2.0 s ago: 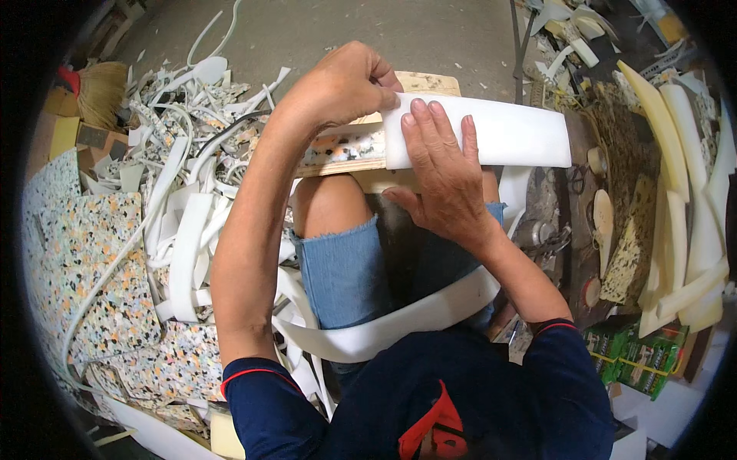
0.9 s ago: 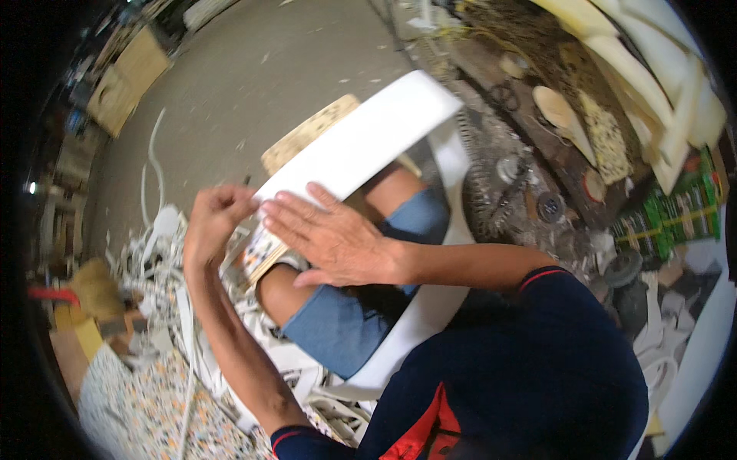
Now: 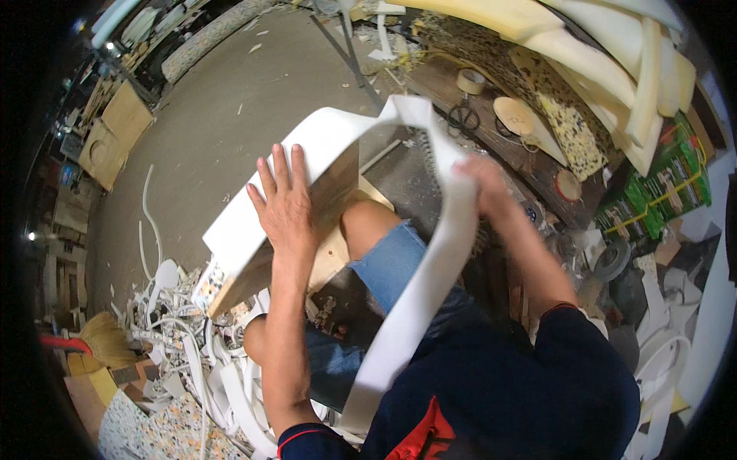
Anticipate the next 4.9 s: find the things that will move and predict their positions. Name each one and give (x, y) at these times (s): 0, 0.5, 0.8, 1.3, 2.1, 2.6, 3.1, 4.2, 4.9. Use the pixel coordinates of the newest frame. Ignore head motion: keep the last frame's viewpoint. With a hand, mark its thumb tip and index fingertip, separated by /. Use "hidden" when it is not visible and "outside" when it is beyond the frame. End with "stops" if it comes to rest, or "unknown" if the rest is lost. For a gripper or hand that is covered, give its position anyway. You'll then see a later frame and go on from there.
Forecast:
plywood seat panel with speckled foam padding: (302, 219) (228, 233) (225, 250) (224, 257) (281, 217) (311, 229) (311, 239) (304, 248) (322, 229)
long white foam strip: (397, 113) (279, 81) (258, 145) (260, 167) (255, 156) (282, 180) (279, 168) (306, 184) (329, 160)
left hand: (292, 201)/(295, 148) (195, 250)/(158, 217) (178, 294)/(137, 267) (171, 300)/(133, 278) (241, 294)/(220, 298) (266, 297)/(253, 300) (276, 305)/(239, 306) (279, 316)/(219, 294) (271, 297)/(243, 257)
right hand: (454, 168)/(459, 161) outside (420, 63)/(396, 34) (338, 193)/(337, 208) (373, 83)/(362, 118) (402, 53)/(372, 71) outside (430, 10)/(432, 6) (421, 46)/(425, 43)

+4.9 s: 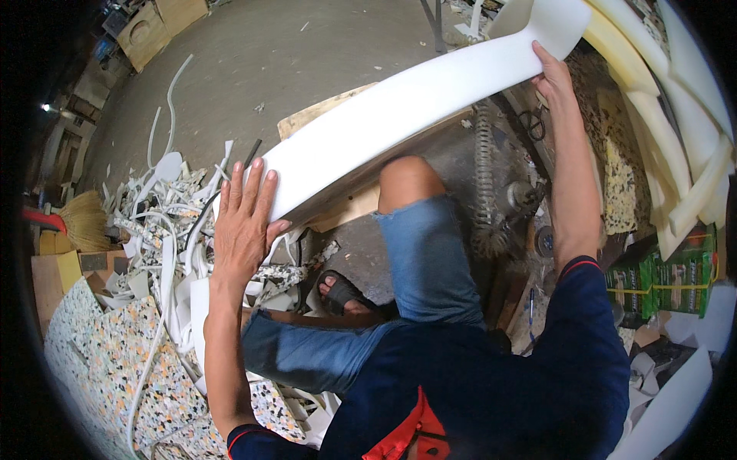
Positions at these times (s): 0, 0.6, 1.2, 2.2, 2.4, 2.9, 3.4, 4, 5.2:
plywood seat panel with speckled foam padding: (368, 172) (372, 167) (371, 166) (386, 156) (359, 183) (342, 181) (340, 176) (366, 169) (350, 148)
long white foam strip: (403, 106) (410, 102) (407, 106) (369, 127) (360, 149) (334, 144) (344, 145) (359, 126) (346, 81)
left hand: (283, 225)/(269, 172) (271, 224)/(266, 174) (269, 224)/(266, 174) (480, 159)/(474, 96) (490, 146)/(484, 89) (265, 217)/(221, 202) (216, 233)/(234, 209) (320, 195)/(304, 141) (266, 202)/(241, 161)
right hand: (529, 42)/(531, 42) (527, 48)/(528, 48) (523, 54)/(524, 54) (466, 104)/(461, 103) (464, 112)/(454, 110) (516, 89)/(510, 96) (265, 252)/(262, 172) (446, 94)/(459, 69) (455, 127)/(435, 142)

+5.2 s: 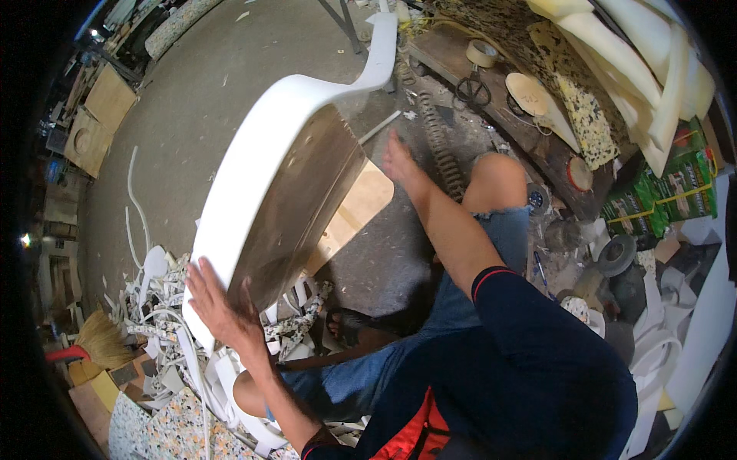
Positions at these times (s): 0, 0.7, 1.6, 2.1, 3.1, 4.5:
plywood seat panel with speckled foam padding: (294, 201) (229, 244) (298, 165) (290, 161) stops
long white foam strip: (263, 138) (136, 192) (265, 108) (149, 301) (198, 275) (217, 269)
metal glue spray gun: hidden hidden hidden hidden (505, 164) (203, 336)
left hand: (241, 281)/(201, 259) (212, 342)/(171, 339) (247, 230)/(196, 242) (239, 218)/(200, 234) (246, 226)/(235, 233) (262, 241)/(254, 233)
right hand: (397, 126)/(385, 145) (316, 137)/(311, 160) (375, 58)/(383, 61) (179, 427)/(139, 398) (498, 165)/(509, 169) (225, 312)/(247, 298)

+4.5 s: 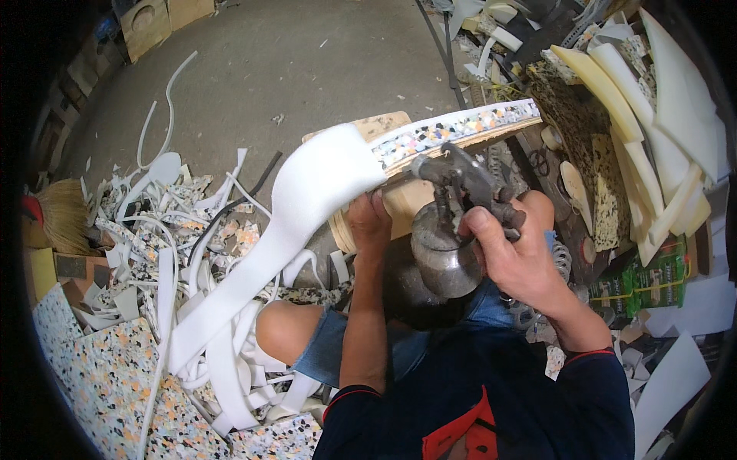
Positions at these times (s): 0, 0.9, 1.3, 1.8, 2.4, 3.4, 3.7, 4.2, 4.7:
plywood seat panel with speckled foam padding: (449, 140) (445, 150) (441, 145) (434, 153) (427, 155) (427, 154) (430, 148) (443, 132) (428, 154)
long white foam strip: (302, 195) (300, 199) (297, 185) (291, 186) (285, 183) (284, 181) (285, 172) (295, 176) (280, 169)
metal glue spray gun: (451, 224) (499, 220) (492, 221) (532, 196) (559, 173) (571, 166) (545, 190) (488, 230) (584, 237)
left hand: (377, 192)/(370, 181) (371, 199)/(356, 181) (366, 197)/(349, 182) (357, 200)/(346, 195) (349, 199)/(338, 194) (345, 197)/(335, 192) (354, 193)/(343, 184) (364, 190)/(345, 174) (348, 195)/(336, 187)
right hand: (462, 215)/(460, 217) (537, 190)/(521, 212) (539, 186)/(521, 220) (576, 160)/(551, 176) (595, 140)/(578, 153) (594, 126)/(584, 144) (577, 147)/(561, 169) (524, 185)/(513, 220) (634, 234)/(614, 229)

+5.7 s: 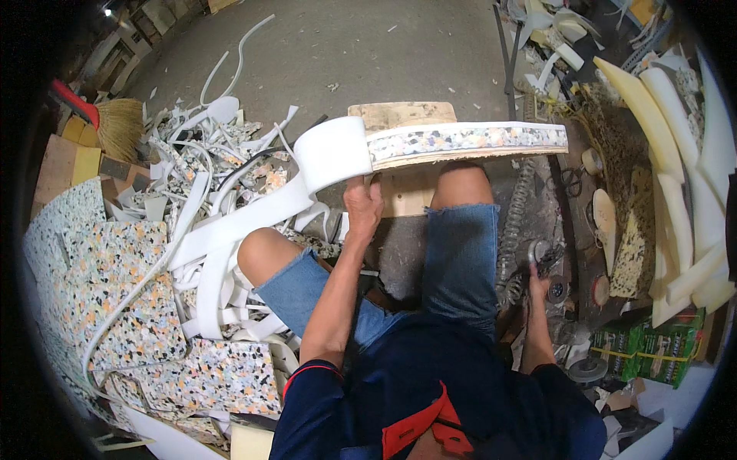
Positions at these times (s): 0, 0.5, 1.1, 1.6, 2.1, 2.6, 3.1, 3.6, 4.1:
plywood seat panel with speckled foam padding: (461, 147) (458, 146) (484, 142) (469, 149) (531, 152) (483, 158) (493, 156) (498, 155) hidden
long white foam strip: (322, 159) (277, 206) (260, 30) (519, 69) (535, 93) (521, 112) (534, 111) (538, 116) (513, 129)
left hand: (378, 178)/(367, 166) (400, 182)/(372, 160) (394, 184)/(359, 150) (394, 171)/(357, 128) (392, 178)/(377, 136) (400, 176)/(387, 127) (417, 168)/(415, 118) (423, 177)/(423, 117) unknown
right hand: (532, 265)/(543, 269) (322, 221)/(295, 188) (310, 33)/outside (663, 40)/(649, 28) (648, 82)/(642, 77) (638, 111)/(636, 107) (659, 113)/(656, 104) (643, 114)/(641, 111) (616, 130)/(615, 133)

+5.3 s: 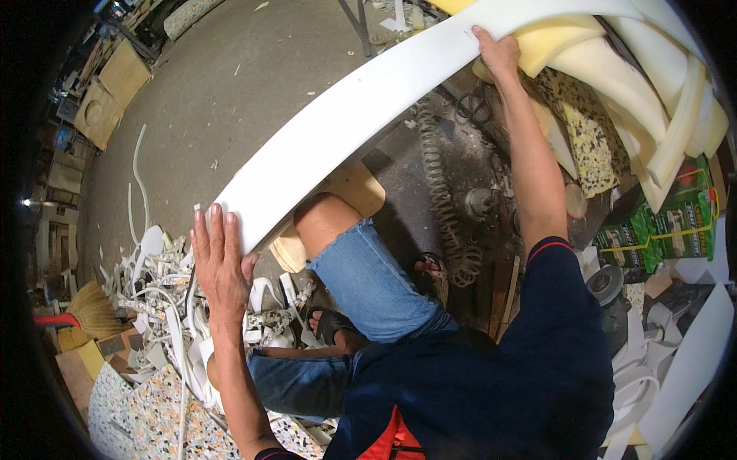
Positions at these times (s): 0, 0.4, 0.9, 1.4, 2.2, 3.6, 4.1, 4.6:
plywood seat panel with speckled foam padding: (322, 182) (323, 179) (339, 169) (294, 200) (286, 198) (234, 216) (219, 224) (282, 192)
long white foam strip: (357, 106) (356, 108) (343, 120) (300, 176) (298, 162) (208, 115) (199, 162) (267, 137)
left hand: (256, 251)/(231, 212) (248, 252)/(230, 213) (264, 251)/(233, 205) (414, 138)/(389, 82) (209, 256)/(238, 225) (166, 286)/(133, 270) (165, 301)/(152, 295) (230, 266)/(215, 263)
right hand: (473, 28)/(483, 36) (457, 48)/(468, 56) (414, 85)/(416, 90) (406, 106)/(402, 111) (234, 253)/(220, 185) (355, 155)/(358, 152) (316, 128)/(313, 121) (356, 99)/(353, 88)

